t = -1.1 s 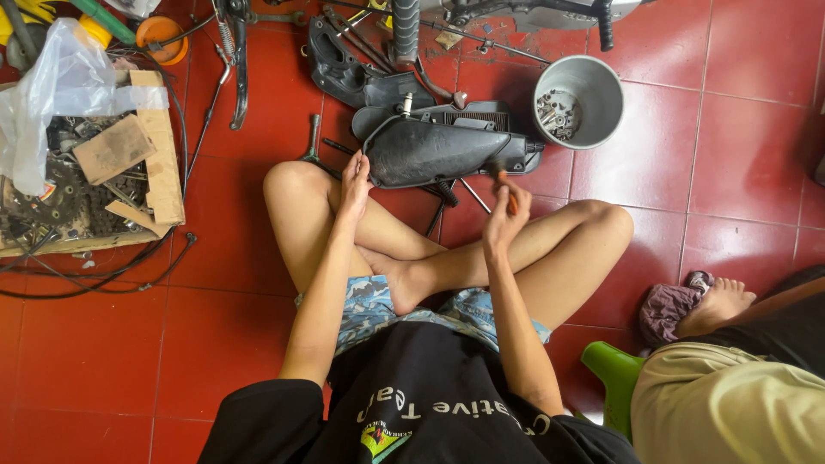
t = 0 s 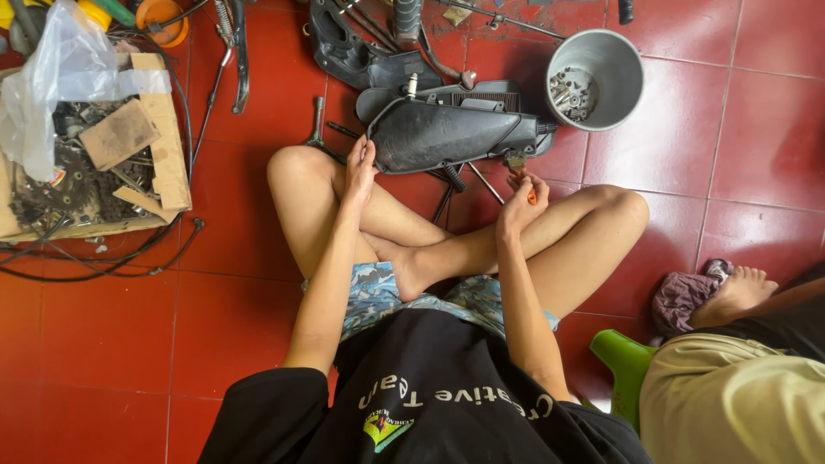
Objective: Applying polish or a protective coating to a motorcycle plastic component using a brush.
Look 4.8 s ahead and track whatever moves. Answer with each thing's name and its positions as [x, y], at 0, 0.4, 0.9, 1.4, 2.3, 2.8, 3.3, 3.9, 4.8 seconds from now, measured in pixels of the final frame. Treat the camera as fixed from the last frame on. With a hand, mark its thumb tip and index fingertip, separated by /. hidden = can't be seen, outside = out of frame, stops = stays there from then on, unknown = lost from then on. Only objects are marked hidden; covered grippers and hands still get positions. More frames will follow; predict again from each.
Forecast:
small paintbrush with orange handle: [525, 182] [464, 192] [447, 197] [436, 202] [478, 190] [485, 188] [465, 182] [470, 189] [481, 176]
right hand: [528, 178]/[523, 172] [462, 197]/[461, 192] [450, 194]/[447, 193] [439, 199]/[436, 198] [485, 188]/[483, 184] [488, 185]/[487, 182] [470, 182]/[467, 179] [475, 187]/[473, 183] [485, 178]/[483, 173]

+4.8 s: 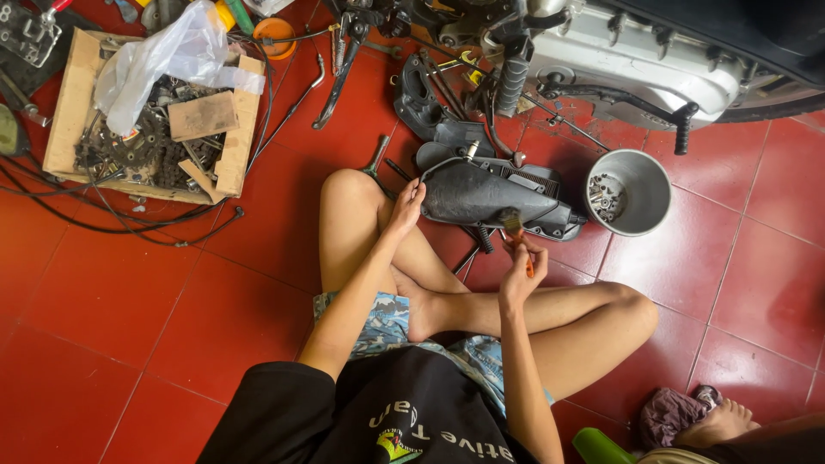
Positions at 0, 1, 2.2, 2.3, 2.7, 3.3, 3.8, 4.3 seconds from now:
small paintbrush with orange handle: [520, 241] [580, 252] [552, 255] [557, 257] [557, 257] [544, 256] [565, 254] [571, 257]
right hand: [523, 243]/[522, 239] [581, 249]/[583, 246] [554, 253]/[551, 250] [559, 255]/[558, 250] [560, 255]/[558, 250] [545, 252]/[542, 250] [566, 256]/[566, 252] [580, 260]/[575, 259]

